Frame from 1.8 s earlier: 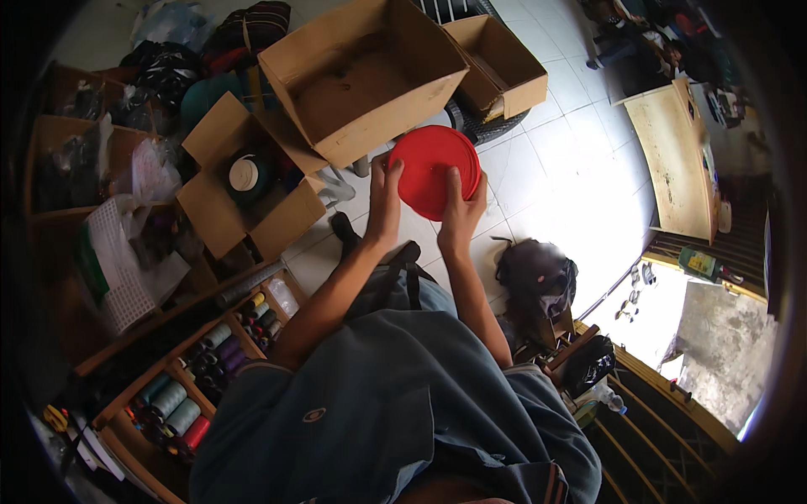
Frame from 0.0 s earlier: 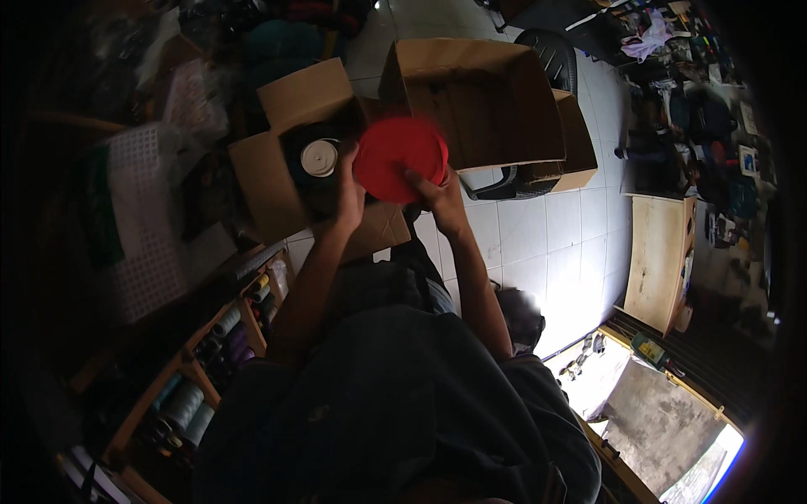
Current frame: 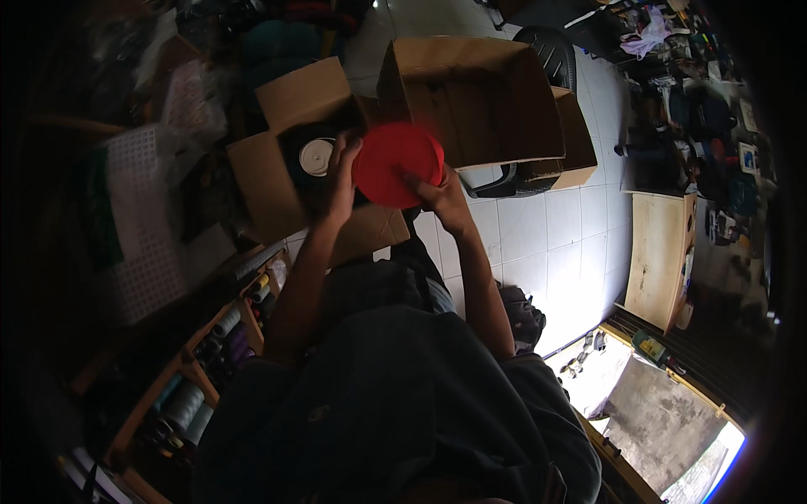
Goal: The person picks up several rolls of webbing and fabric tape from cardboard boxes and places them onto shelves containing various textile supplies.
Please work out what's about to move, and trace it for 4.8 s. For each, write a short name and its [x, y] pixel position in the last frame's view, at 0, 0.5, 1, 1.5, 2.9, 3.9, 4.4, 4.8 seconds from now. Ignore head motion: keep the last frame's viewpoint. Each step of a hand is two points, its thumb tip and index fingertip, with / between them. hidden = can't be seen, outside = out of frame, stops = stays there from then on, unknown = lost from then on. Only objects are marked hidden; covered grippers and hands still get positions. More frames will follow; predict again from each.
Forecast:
red webbing roll: [397, 165] [394, 193] [400, 168] [421, 185] [387, 193] [552, 253] [603, 262] [638, 253]
small cream tape roll: [317, 156] [317, 156] [317, 156] [324, 152] [385, 197] [552, 253] [603, 264] [639, 254]
left hand: [357, 142]/[370, 132] [394, 157]/[392, 161] [360, 148]/[370, 152] [349, 156]/[315, 135] [381, 187]/[373, 164] [555, 245]/[553, 234] [605, 247]/[599, 247] [645, 237]/[640, 248]
right hand: [406, 178]/[405, 163] [441, 169]/[426, 195] [448, 163]/[420, 166] [449, 178]/[435, 175] [404, 189]/[402, 180] [567, 260]/[565, 245] [607, 270]/[611, 263] [643, 260]/[642, 255]

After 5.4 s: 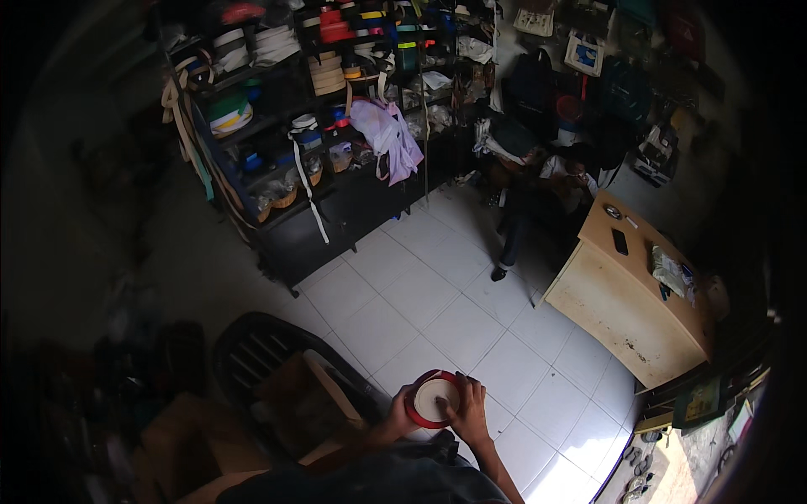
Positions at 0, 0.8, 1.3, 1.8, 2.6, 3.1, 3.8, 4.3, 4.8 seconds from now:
red webbing roll: [432, 398] [402, 251] [356, 223] [329, 206] [290, 203] [300, 201] [282, 137] [292, 146] [277, 132]
small cream tape roll: [436, 399] [406, 252] [374, 184] [304, 81] [258, 54] stops
left hand: [418, 398]/[434, 384] [386, 251]/[401, 246] [339, 217]/[351, 213] [311, 206]/[319, 201] [273, 203]/[283, 198] [282, 200]/[293, 197] [264, 134]/[273, 135] [282, 138]/[286, 141] [265, 132]/[267, 132]
right hand: [440, 402]/[461, 375] [405, 270]/[412, 226] [376, 199]/[377, 169] [308, 90]/[305, 67] [262, 59]/[257, 42] [263, 61]/[256, 47] [276, 126]/[270, 130] [282, 126]/[288, 132] [285, 125]/[285, 120]

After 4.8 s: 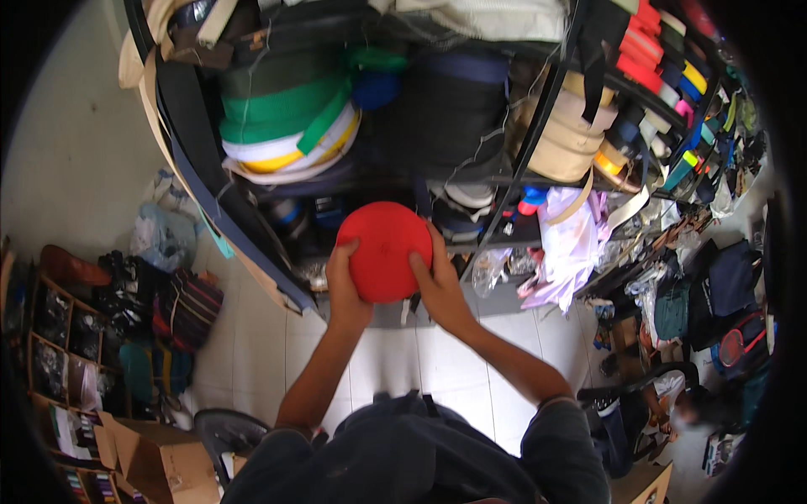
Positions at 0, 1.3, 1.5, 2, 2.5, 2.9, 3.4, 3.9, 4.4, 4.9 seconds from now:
red webbing roll: [385, 251] outside outside outside outside outside outside hidden hidden hidden
left hand: [355, 240]/[366, 226] [349, 263]/[365, 257] [351, 265]/[367, 262] [372, 272]/[384, 267] [390, 281]/[403, 279] [380, 291]/[394, 288] [315, 357]/[327, 365] outside outside outside
right hand: [413, 252]/[423, 218] outside outside outside outside outside [428, 273]/[424, 258] [357, 466]/[352, 465] outside outside

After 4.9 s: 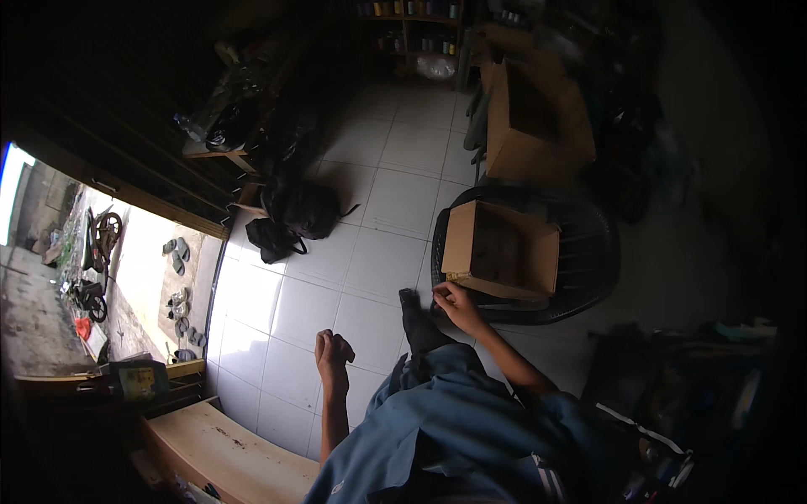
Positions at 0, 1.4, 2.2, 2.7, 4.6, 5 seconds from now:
dark green webbing roll: hidden [517, 64] [517, 64] [516, 73] [472, 49] [478, 49]
small blue webbing roll: hidden hidden [496, 81] [496, 81] hidden [503, 55]
left hand: [325, 328]/[336, 336] [404, 43]/[405, 47] [504, 64]/[497, 71] [512, 75]/[501, 77] [489, 86]/[494, 92] [505, 55]/[507, 59]
right hand: [435, 296]/[433, 291] [456, 64]/[456, 67] [510, 69]/[507, 73] [497, 67]/[495, 69] [458, 68]/[466, 72] [468, 70]/[477, 71]

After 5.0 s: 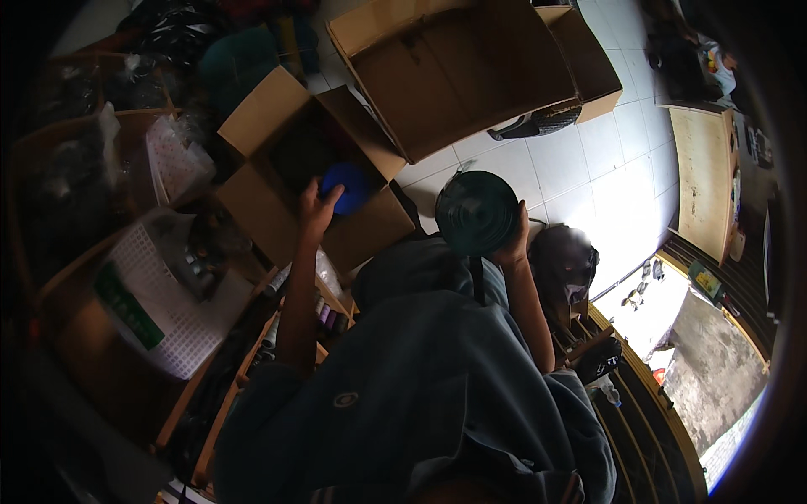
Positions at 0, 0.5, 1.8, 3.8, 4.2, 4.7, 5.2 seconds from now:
dark green webbing roll: [477, 213] [566, 222] [689, 212] hidden hidden hidden hidden
small blue webbing roll: [344, 188] [508, 173] [689, 203] hidden hidden hidden hidden
left hand: [342, 185]/[334, 180] [503, 171]/[495, 148] [704, 193]/[699, 190] unknown
right hand: [523, 200]/[482, 191] [592, 221]/[566, 198] [682, 229]/[677, 206] unknown

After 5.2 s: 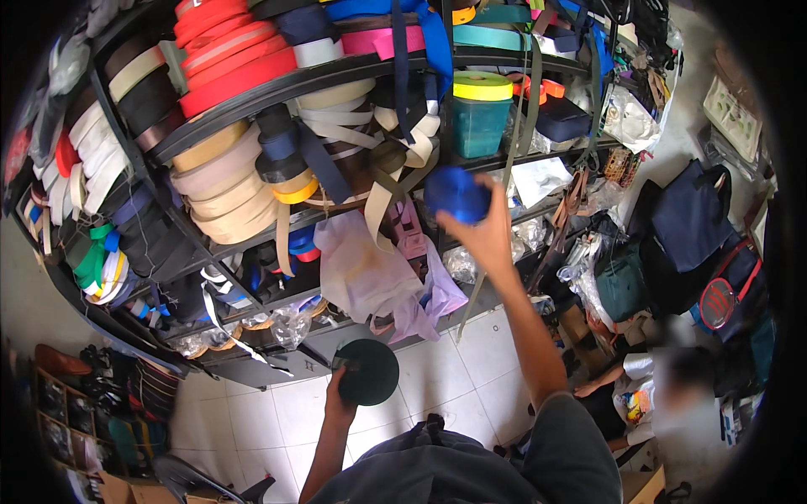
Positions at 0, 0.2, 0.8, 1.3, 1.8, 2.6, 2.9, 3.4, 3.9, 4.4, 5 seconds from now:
dark green webbing roll: [366, 372] [371, 366] [363, 352] [365, 354] [365, 353] [365, 352] [367, 357] [370, 355] [359, 345] [343, 337] [343, 258]
small blue webbing roll: [456, 197] [451, 108] [417, 85] [414, 86] stops
left hand: [342, 369]/[351, 359] [346, 363]/[355, 354] [339, 348]/[349, 341] [346, 356]/[351, 345] [342, 344]/[354, 339] [341, 345]/[352, 339] [345, 350]/[355, 343] [349, 348]/[358, 341] [338, 346]/[344, 336] [308, 344]/[319, 334] [281, 265]/[307, 246]
right hand: [441, 216]/[478, 181] [429, 117]/[471, 97] [394, 90]/[437, 74] [402, 96]/[431, 75] [408, 93]/[426, 75] [423, 113]/[435, 87] [427, 111]/[434, 84] [421, 117]/[433, 85] [406, 255]/[406, 226] [375, 374]/[343, 330] [374, 302]/[357, 251]

